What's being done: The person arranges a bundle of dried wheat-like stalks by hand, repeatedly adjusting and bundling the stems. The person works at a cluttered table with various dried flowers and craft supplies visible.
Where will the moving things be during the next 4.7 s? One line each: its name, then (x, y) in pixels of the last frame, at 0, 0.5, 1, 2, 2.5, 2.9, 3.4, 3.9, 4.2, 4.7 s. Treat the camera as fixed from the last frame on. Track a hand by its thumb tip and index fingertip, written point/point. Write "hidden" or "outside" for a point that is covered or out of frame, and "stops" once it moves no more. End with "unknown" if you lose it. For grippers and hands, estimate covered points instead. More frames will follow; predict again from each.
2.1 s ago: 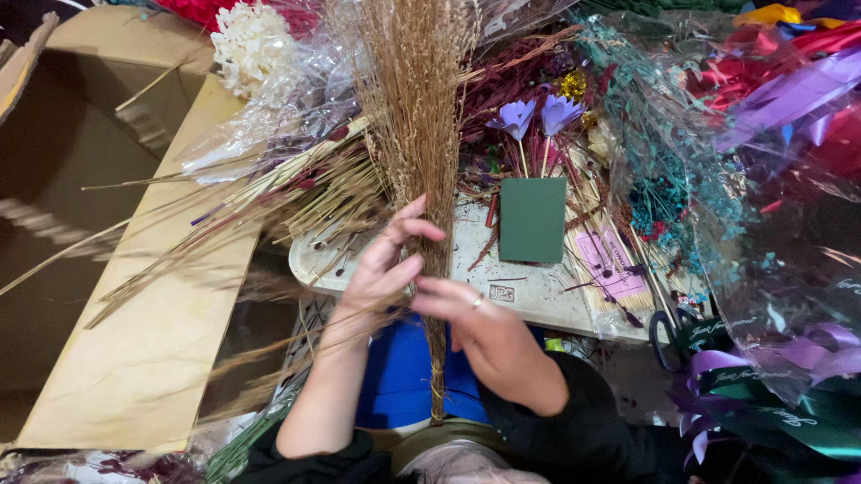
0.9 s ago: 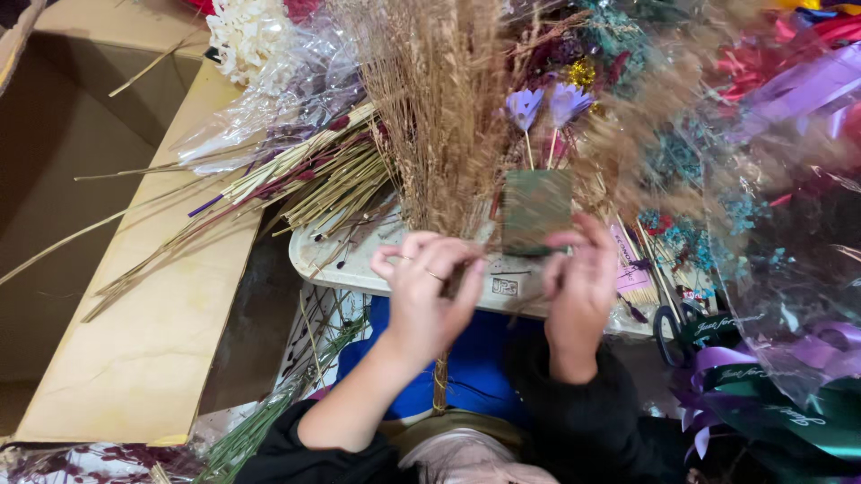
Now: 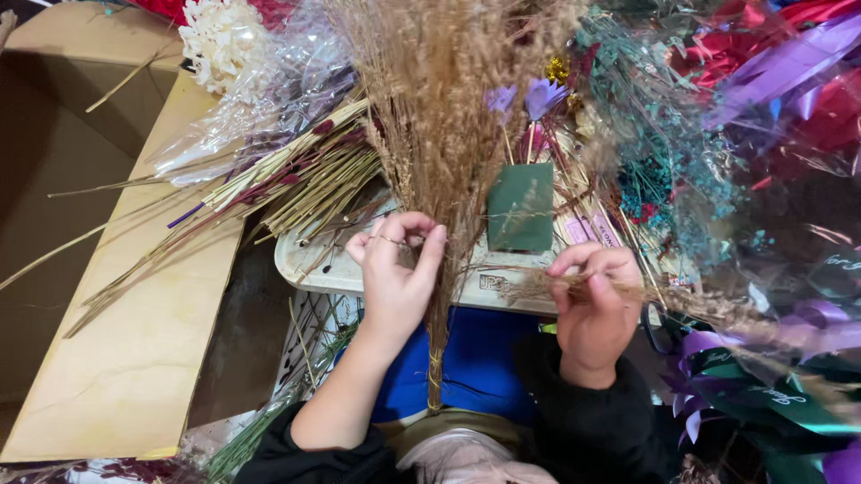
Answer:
left hand: (445, 232)/(434, 228) (467, 236)/(455, 231) (478, 265)/(464, 259) (475, 256)/(465, 236) (472, 249)/(467, 237) (490, 256)/(465, 189) (493, 257)/(442, 169) (486, 244)/(481, 236) (494, 243)/(486, 240) (485, 239)/(480, 235)
right hand: (600, 274)/(593, 271) (606, 342)/(605, 289) (494, 258)/(484, 220) (507, 203)/(512, 202) (595, 181)/(596, 177) (518, 237)/(522, 207) (519, 227)/(513, 217) (612, 226)/(631, 195) (530, 262)/(512, 230) (512, 259)/(503, 225)

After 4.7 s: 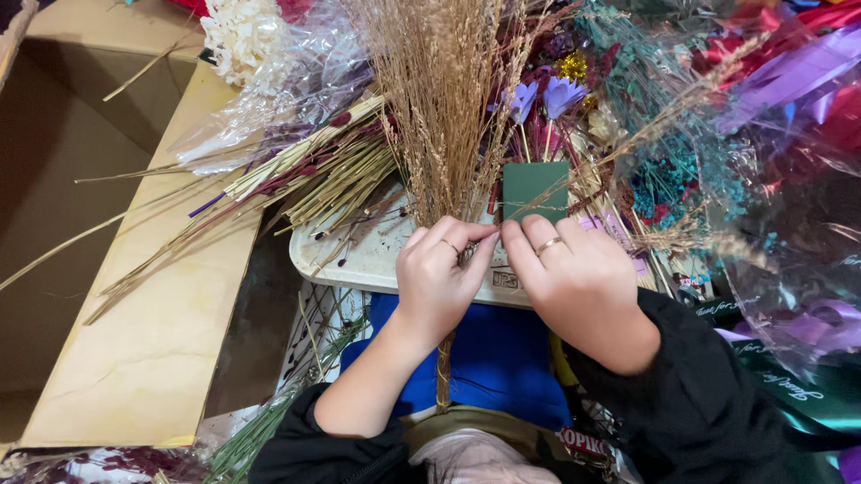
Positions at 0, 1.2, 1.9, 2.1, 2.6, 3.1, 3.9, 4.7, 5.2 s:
left hand: (494, 236)/(490, 232) (460, 223)/(453, 218) (486, 241)/(479, 232) (471, 227)/(464, 221) (460, 225)/(454, 218) (467, 230)/(451, 224) (465, 231)/(446, 227) (462, 232)/(433, 233) (454, 218)/(396, 164)
right hand: (521, 256)/(513, 222) (558, 163)/(543, 174) (484, 194)/(478, 191) (489, 196)/(477, 185) (483, 186)/(486, 177) (505, 183)/(498, 185) (755, 105)/(727, 112) (488, 238)/(478, 217) (523, 175)/(518, 169)

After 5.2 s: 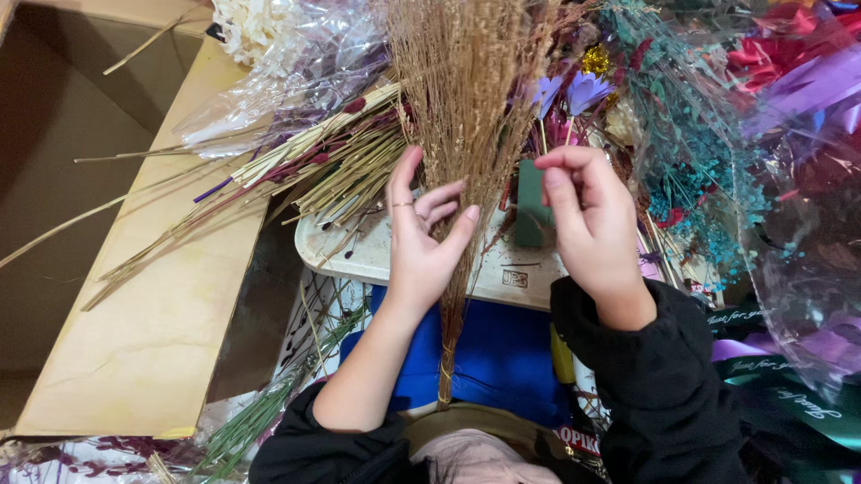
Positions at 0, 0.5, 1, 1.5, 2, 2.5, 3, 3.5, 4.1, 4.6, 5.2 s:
bundle of dried wheat-like stalks: (468, 148) (471, 144) (475, 143) (473, 142) (479, 145) (467, 148) (469, 152) (472, 154) (478, 157) (472, 158) (453, 161)
left hand: (471, 214)/(414, 155) (501, 226)/(484, 167) (466, 157)/(450, 136) (458, 164)/(434, 129) (443, 180)/(445, 169) (446, 197)/(433, 177) (450, 210)/(441, 173) (436, 204)/(422, 166) (463, 199)/(412, 148) (463, 205)/(460, 197) (491, 226)/(439, 184)
right hand: (548, 173)/(542, 166) (497, 166)/(495, 153) (499, 148)/(504, 121) (498, 159)/(501, 134) (524, 174)/(523, 150) (525, 189)/(524, 163) (471, 225)/(476, 203) (490, 219)/(501, 212) (526, 258)/(533, 253) (519, 258)/(523, 245) (447, 300)/(454, 270)

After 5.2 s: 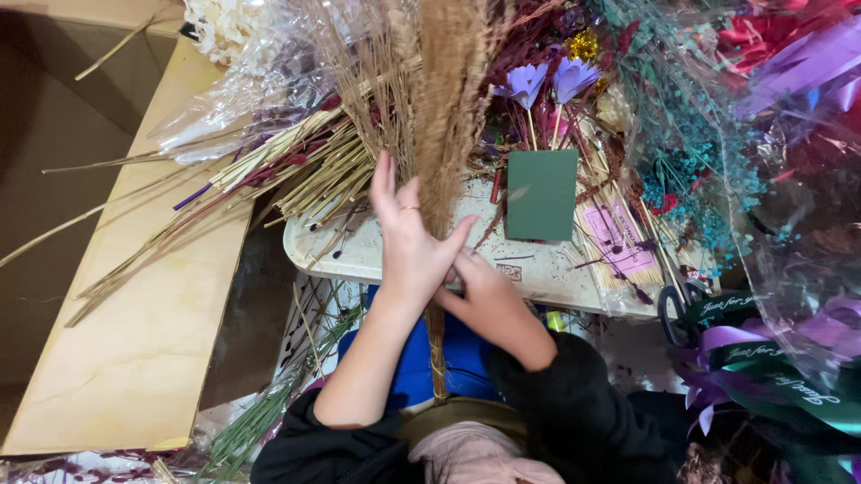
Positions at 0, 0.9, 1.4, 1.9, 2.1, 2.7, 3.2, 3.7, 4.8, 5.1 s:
bundle of dried wheat-like stalks: (433, 151) (404, 173) (398, 183) (399, 185) (399, 185) (429, 172) (423, 178) (425, 181) (436, 221) (433, 231)
left hand: (475, 216)/(419, 175) (420, 254)/(417, 223) (411, 249)/(413, 221) (410, 248)/(417, 209) (411, 245)/(417, 212) (466, 287)/(437, 239) (431, 263)/(434, 254) (433, 268)/(439, 253) (439, 301)/(435, 292) (435, 303)/(427, 290)
right hand: (435, 292)/(441, 262) (458, 269)/(478, 262) (485, 280)/(491, 276) (493, 299)/(497, 295) (482, 301)/(489, 293) (445, 303)/(452, 267) (471, 273)/(472, 257) (466, 238)/(473, 229) (470, 311)/(473, 289) (469, 307)/(476, 304)

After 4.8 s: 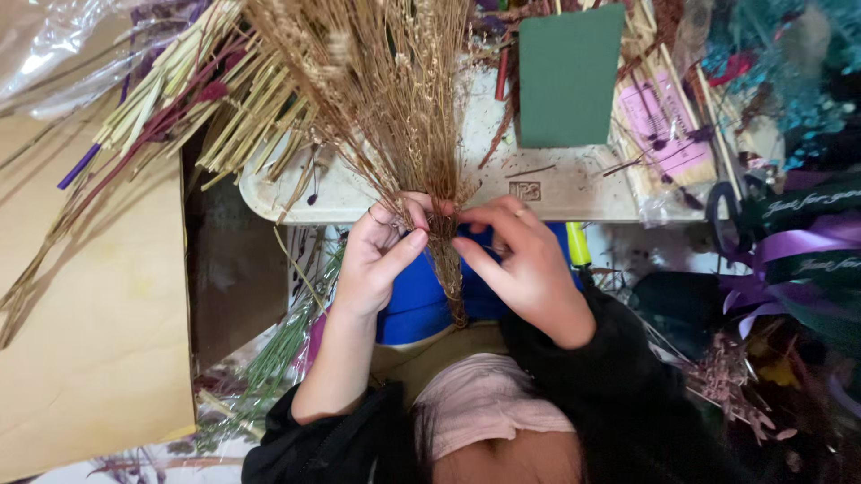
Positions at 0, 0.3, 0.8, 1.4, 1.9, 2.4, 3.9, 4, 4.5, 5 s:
bundle of dried wheat-like stalks: (410, 128) (408, 142) (411, 153) (402, 161) (406, 137) stops
left hand: (425, 237)/(419, 226) (419, 242)/(407, 227) (413, 250)/(396, 213) (433, 247)/(409, 219) (424, 252)/(404, 214) (418, 248)/(397, 223) (422, 240)/(427, 242) (420, 240)/(418, 245) (416, 240)/(410, 237) (424, 249)/(428, 244)
right hand: (465, 246)/(467, 219) (466, 237)/(474, 231) (481, 244)/(477, 242) (448, 266)/(450, 250) (456, 258)/(465, 253) (474, 260)/(479, 254) (482, 220)/(486, 213) (486, 210)/(487, 203) (494, 192)/(494, 186) (437, 250)/(441, 224)

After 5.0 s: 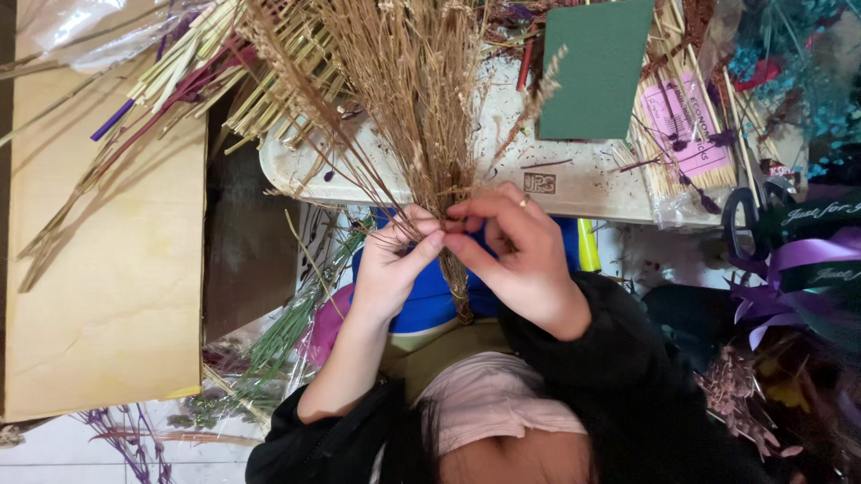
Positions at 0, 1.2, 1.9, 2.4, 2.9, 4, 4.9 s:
left hand: (441, 239)/(445, 234) (436, 228)/(442, 221) (436, 227)/(447, 224) (447, 242)/(436, 230) (445, 239)/(436, 235) (455, 247)/(448, 217) (465, 258)/(455, 241)
right hand: (457, 239)/(463, 213) (481, 243)/(460, 218) (473, 207)/(477, 196) (534, 185)/(520, 187) (456, 228)/(466, 205) (469, 248)/(472, 232) (481, 241)/(480, 226)

